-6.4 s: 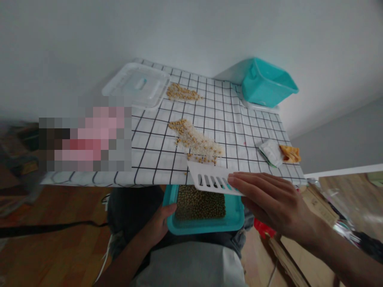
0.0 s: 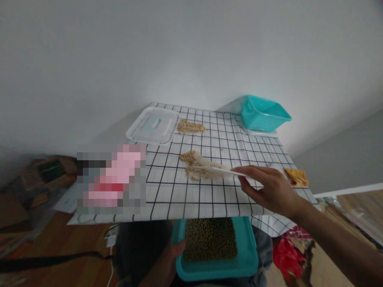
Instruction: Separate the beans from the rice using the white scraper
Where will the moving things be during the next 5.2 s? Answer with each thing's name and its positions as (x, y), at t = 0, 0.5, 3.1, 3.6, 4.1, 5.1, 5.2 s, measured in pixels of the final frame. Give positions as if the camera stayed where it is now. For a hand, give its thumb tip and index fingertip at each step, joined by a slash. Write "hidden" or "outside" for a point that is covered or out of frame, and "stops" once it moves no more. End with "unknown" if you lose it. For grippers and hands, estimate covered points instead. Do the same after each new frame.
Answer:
white slotted scraper: (219, 171) (198, 143) (189, 209) (208, 189) (202, 163) (201, 175) (200, 178)
teal container of beans: (214, 245) (211, 247) (191, 251) (192, 250) (192, 249) (196, 246) (196, 245)
pile of mixed beans and rice: (202, 166) (205, 169) (205, 169) (205, 169) (204, 171) (195, 173) (195, 173)
left hand: (186, 240)/(197, 230) (180, 242)/(193, 228) (158, 255)/(165, 258) (160, 254)/(169, 251) (162, 243)/(174, 235) (166, 242)/(176, 237) (166, 243)/(174, 243)
right hand: (244, 183)/(233, 172) (207, 142)/(201, 139) (213, 221)/(196, 209) (230, 205)/(217, 192) (213, 160)/(203, 157) (216, 184)/(202, 175) (213, 187)/(200, 177)

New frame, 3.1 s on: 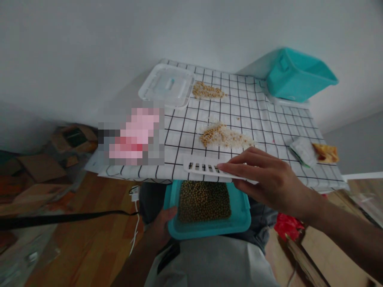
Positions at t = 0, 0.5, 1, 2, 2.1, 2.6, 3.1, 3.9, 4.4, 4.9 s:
white slotted scraper: (212, 168) (235, 149) (225, 124) (227, 135) (225, 138) (224, 155) (248, 159) (221, 172) (223, 162) (236, 137)
teal container of beans: (207, 207) (208, 207) (209, 205) (212, 204) (212, 204) (213, 203) (216, 204) (213, 204) stops
pile of mixed beans and rice: (223, 137) (223, 137) (223, 138) (215, 137) (215, 137) (224, 139) (223, 140) (222, 140) (222, 140) (213, 126)
left hand: (178, 208)/(184, 210) (180, 207)/(187, 206) (182, 199)/(191, 194) (185, 199)/(193, 196) (184, 199)/(191, 200) (185, 199)/(193, 198) (186, 201)/(195, 198) (184, 203)/(186, 210) unknown
right hand: (238, 181)/(221, 168) (259, 167)/(247, 152) (240, 121)/(227, 117) (243, 145)/(229, 134) (240, 149)/(225, 137) (243, 167)/(229, 154) (271, 181)/(263, 165) (246, 187)/(229, 174) (245, 174)/(229, 162) (254, 145)/(245, 135)

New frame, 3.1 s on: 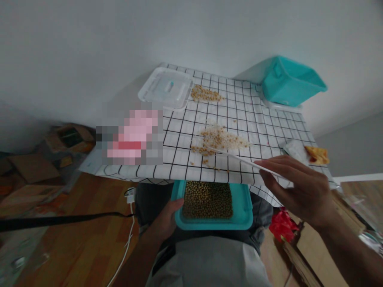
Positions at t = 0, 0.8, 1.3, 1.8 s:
white slotted scraper: (242, 160) (216, 172) (219, 162) (232, 139)
pile of mixed beans and rice: (219, 141) (218, 141) (218, 141) (210, 128)
left hand: (183, 201)/(191, 198) (181, 203)/(183, 210) unknown
right hand: (264, 180)/(256, 165) (240, 186)/(224, 174) (239, 174)/(224, 162) (249, 147)/(240, 137)

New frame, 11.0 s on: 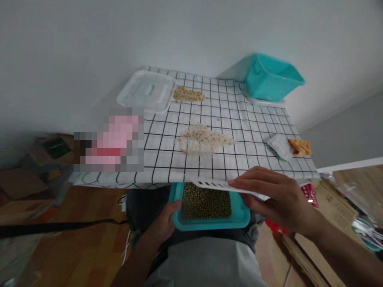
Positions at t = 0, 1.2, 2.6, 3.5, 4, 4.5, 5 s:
white slotted scraper: (221, 185) (213, 135) (209, 172) (206, 133) (200, 135) (196, 147) (195, 149)
teal container of beans: (209, 205) (206, 204) (197, 204) (188, 206) (188, 206) (189, 206) hidden
pile of mixed beans and rice: (203, 141) (184, 135) (194, 139) (180, 141) (189, 125) (194, 131) (194, 131)
left hand: (180, 203)/(185, 206) (179, 198)/(190, 188) (170, 201)/(177, 199) (159, 201)/(169, 199) (160, 197)/(172, 191) (161, 198)/(171, 192) unknown
right hand: (245, 200)/(230, 187) (230, 134)/(226, 135) (226, 182)/(213, 176) (217, 140)/(212, 136) (208, 140)/(202, 136) (209, 157)/(201, 148) (210, 159)/(200, 149)

